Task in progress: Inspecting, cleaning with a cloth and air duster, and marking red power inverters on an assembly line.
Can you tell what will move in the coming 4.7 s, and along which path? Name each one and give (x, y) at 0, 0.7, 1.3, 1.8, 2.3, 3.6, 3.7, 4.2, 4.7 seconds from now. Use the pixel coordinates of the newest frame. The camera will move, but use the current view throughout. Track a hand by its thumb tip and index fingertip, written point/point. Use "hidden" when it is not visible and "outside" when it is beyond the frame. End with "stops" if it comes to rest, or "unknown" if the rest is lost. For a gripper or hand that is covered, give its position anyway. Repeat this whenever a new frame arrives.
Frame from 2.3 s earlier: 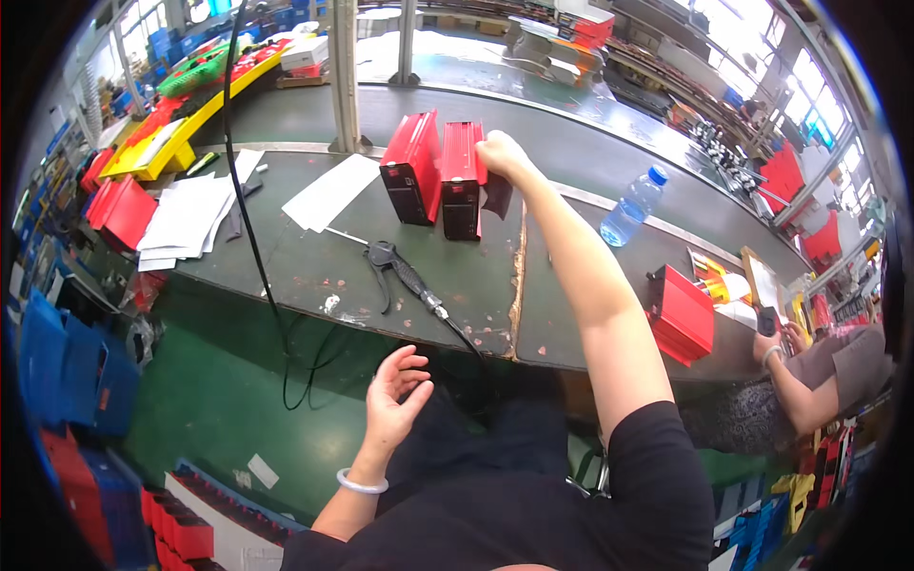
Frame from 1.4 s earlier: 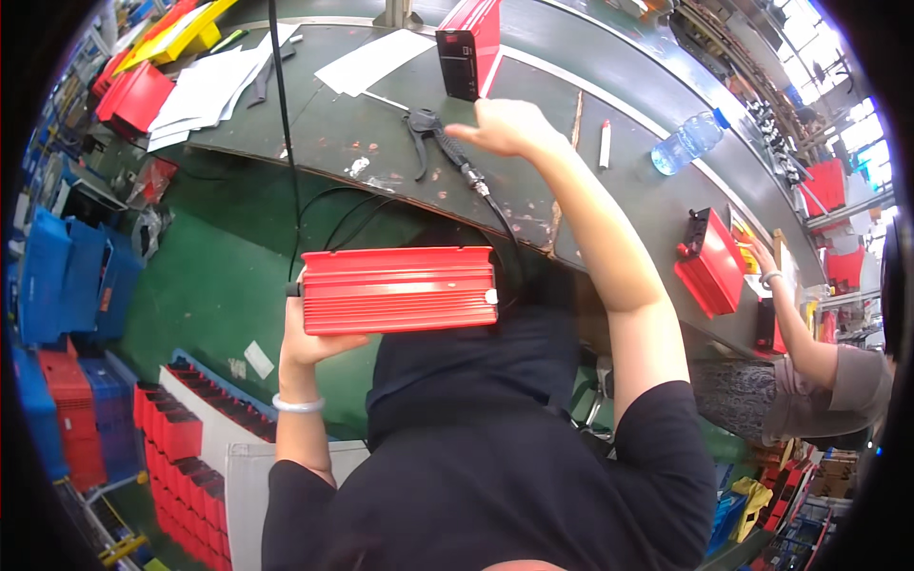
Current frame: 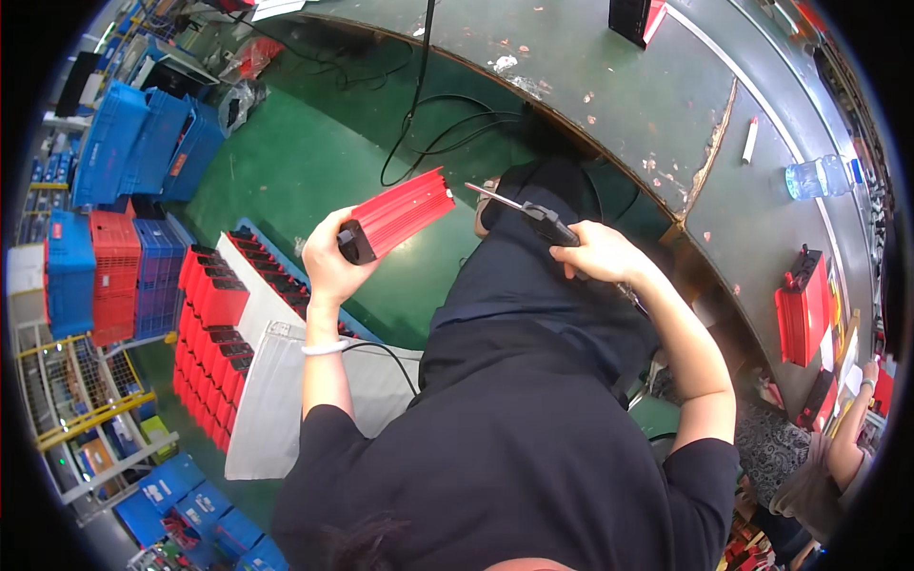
red power inverter: (397, 216) (382, 229) (359, 227) (369, 244) (375, 244) (375, 240) (376, 240) (376, 240) (378, 233)
black air duster gun: (557, 230) (493, 280) (510, 272) (502, 260) (491, 250) (473, 297) (469, 300) (467, 304) (497, 263)
left hand: (384, 244)/(358, 211) (367, 254)/(346, 223) (346, 235)/(334, 225) (330, 248)/(351, 251) (334, 248)/(356, 250) (334, 245)/(356, 248) (333, 246)/(355, 249) (335, 246)/(356, 249) (339, 238)/(362, 236)
right hand: (547, 261)/(565, 275) (501, 291)/(518, 300) (514, 303)/(525, 298) (512, 286)/(522, 278) (504, 281)/(514, 273) (498, 303)/(503, 295) (496, 305)/(500, 297) (497, 299)/(502, 295) (522, 283)/(529, 280)

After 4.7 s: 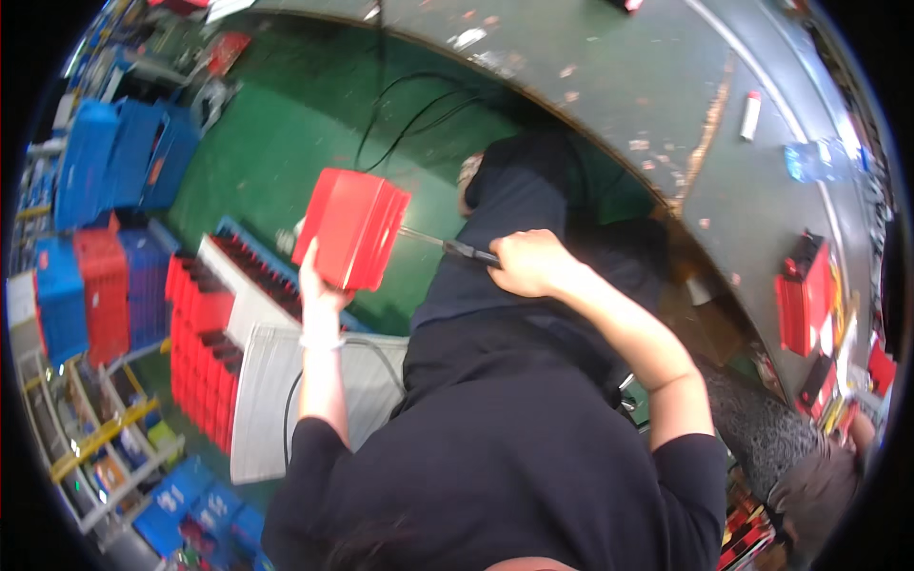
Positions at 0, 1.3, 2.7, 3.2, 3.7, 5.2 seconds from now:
red power inverter: (351, 228) (487, 220) (519, 257) (533, 241) (524, 240) (422, 151)
black air duster gun: (476, 254) (588, 23) stops
dark grey cloth: hidden (619, 113) (591, 224) (483, 231) (617, 258) (470, 228)
left hand: (311, 239)/(335, 233) (456, 263)/(443, 198) (491, 280)/(482, 230) (497, 273)/(488, 216) (493, 276)/(482, 219) (354, 170)/(396, 158)
right hand: (502, 274)/(510, 269) (646, 111)/(636, 86) (599, 262)/(602, 236) (493, 269)/(486, 231) (635, 266)/(624, 253) (483, 269)/(479, 255)

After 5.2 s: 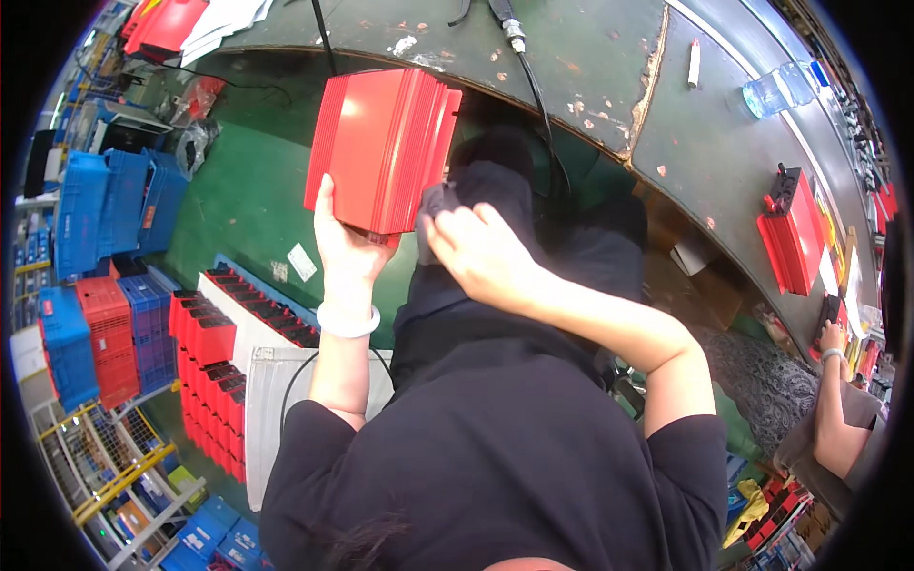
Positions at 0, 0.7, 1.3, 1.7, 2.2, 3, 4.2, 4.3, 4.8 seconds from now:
red power inverter: (383, 151) (378, 139) (390, 131) (374, 128) (368, 122) (328, 110) (408, 206) stops
dark grey cloth: (434, 214) (493, 134) (454, 58) (417, 179) (444, 88) (482, 263) (540, 187) (545, 187) (540, 201)
left hand: (323, 176)/(362, 163) (317, 167)/(368, 149) (329, 162)/(375, 145) (316, 161)/(355, 144) (312, 160)/(351, 143) (279, 159)/(317, 139) (335, 207)/(383, 170) (335, 206)/(380, 167) (343, 207)/(382, 172)
right hand: (451, 251)/(447, 239) (483, 125)/(504, 125) (459, 79)/(452, 57) (437, 222)/(413, 209) (446, 115)/(446, 97) (464, 227)/(454, 217) (572, 146)/(550, 138) (571, 145)/(550, 141) (549, 163)/(536, 180)

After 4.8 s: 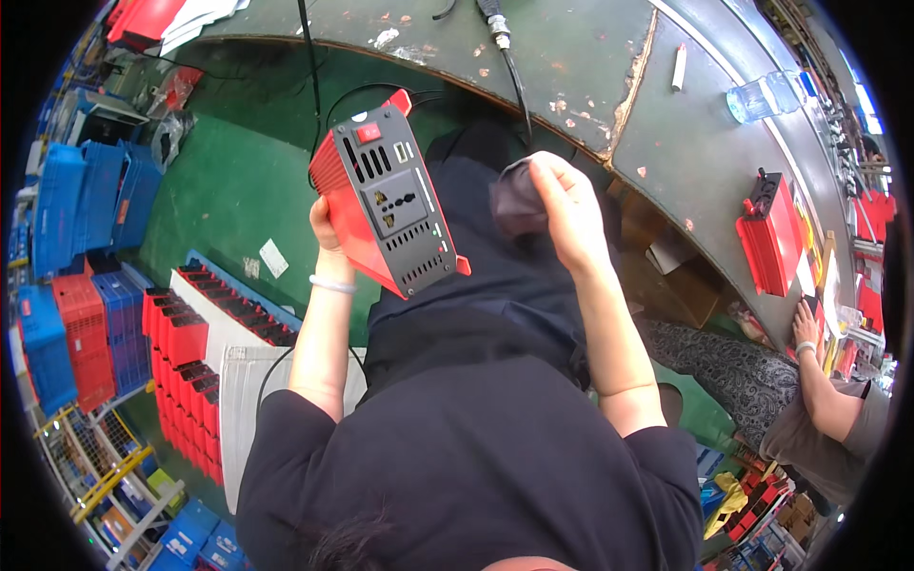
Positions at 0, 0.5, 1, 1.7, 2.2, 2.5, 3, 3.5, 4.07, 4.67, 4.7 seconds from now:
red power inverter: (386, 200) (428, 207) (511, 204) (485, 224) (426, 198) (453, 233) (456, 235) (461, 239) (449, 231) (482, 196) (482, 197)
dark grey cloth: (517, 200) hidden hidden hidden (580, 242) (534, 186) (476, 215) (492, 220) (646, 111) (566, 55) (566, 55)
left hand: (315, 203)/(355, 167) (355, 183)/(383, 170) (368, 173)/(451, 198) (397, 200)/(434, 207) (429, 225)/(397, 174) (455, 246)/(427, 199) (464, 249)/(441, 204) (459, 260)/(442, 212) (454, 260)/(422, 207) (418, 246)/(415, 173) (421, 246)/(417, 175)
right hand: (528, 162)/(514, 178) (492, 218)/(492, 187) (543, 194)/(493, 192) (547, 194)/(504, 190) (572, 215)/(571, 208) (524, 193)/(532, 177) (495, 231)/(479, 201) (511, 247)/(489, 215) (677, 59)/(666, 59) (671, 62)/(682, 70) (676, 60)/(683, 71)

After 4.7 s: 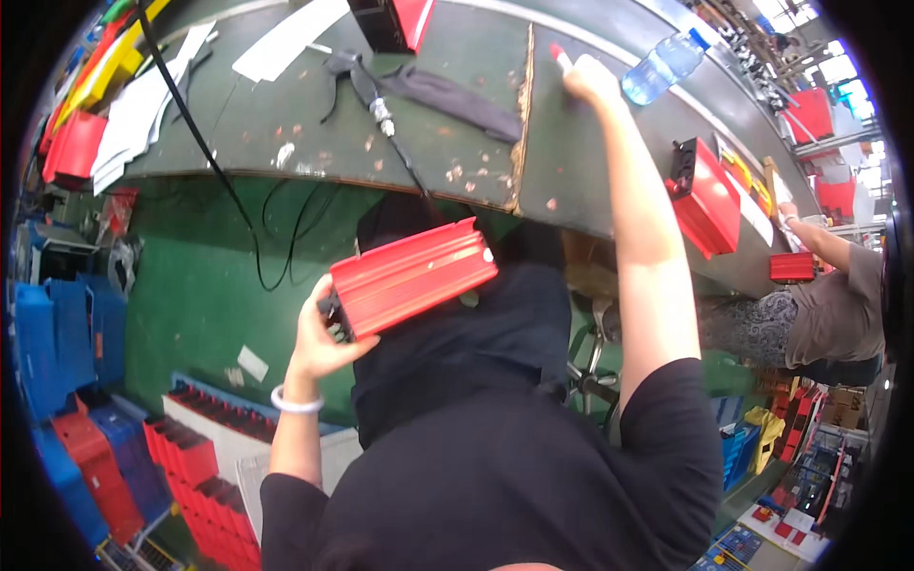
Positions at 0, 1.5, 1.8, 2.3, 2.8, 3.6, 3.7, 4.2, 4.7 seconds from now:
red power inverter: (411, 278) (390, 325) (391, 325) (392, 325) (393, 323) (348, 318) (354, 326) (353, 334) (351, 335)
white marker with red tip: (566, 66) (518, 254) (514, 251) (514, 251) (530, 251) (425, 289) (419, 294) (396, 303) (519, 239)
left hand: (373, 340)/(349, 278) (363, 364)/(347, 319) unknown
right hand: (557, 66)/(568, 73) (477, 258)/(481, 254) (473, 256)/(476, 253) (473, 252)/(480, 255) (496, 246)/(494, 228) (395, 344)/(412, 291) (392, 348)/(405, 297) (393, 346)/(379, 298) (485, 241)/(482, 223)

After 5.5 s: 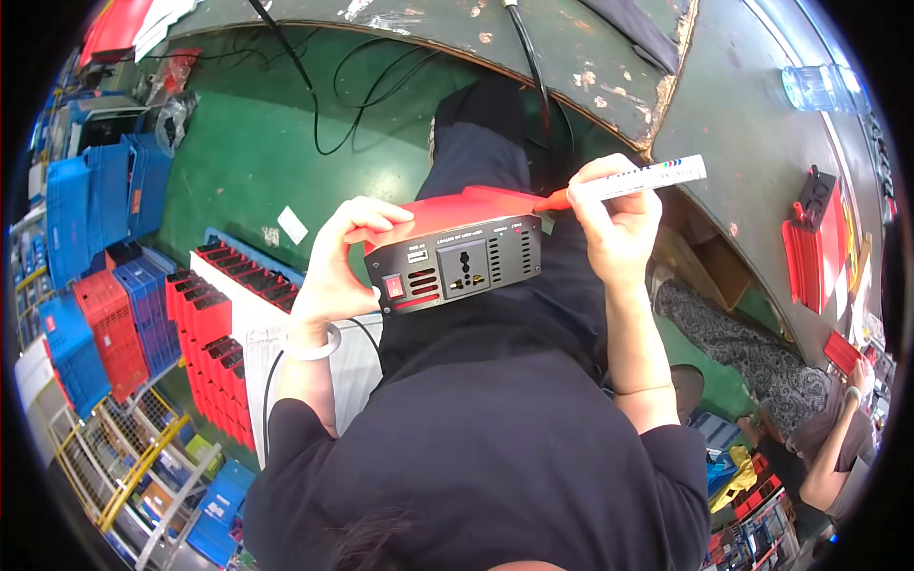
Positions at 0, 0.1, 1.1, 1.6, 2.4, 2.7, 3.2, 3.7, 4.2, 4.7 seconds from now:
red power inverter: (451, 250) (450, 250) (438, 249) (437, 248) (433, 249) (431, 247) (430, 245) (432, 249) (450, 259) (438, 251)
white marker with red tip: (621, 184) (622, 183) (607, 183) (604, 181) (643, 188) (630, 190) (613, 189) (629, 192) (619, 197) (627, 196)
left hand: (408, 281)/(389, 231) (405, 282)/(382, 232) (403, 289)/(371, 226) (401, 284)/(371, 221) (399, 287)/(368, 223) (401, 284)/(369, 223) (399, 287)/(367, 221) (400, 284)/(370, 223) (408, 292)/(386, 236) (404, 285)/(376, 227)
right hand: (566, 186)/(575, 190) (561, 186)/(570, 190) (544, 191)/(551, 187) (549, 193)/(561, 201) (597, 176)/(600, 177) (581, 184)/(587, 185) (563, 184)/(570, 182) (580, 185)/(586, 185) (560, 203)/(568, 203) (571, 190)/(580, 186)

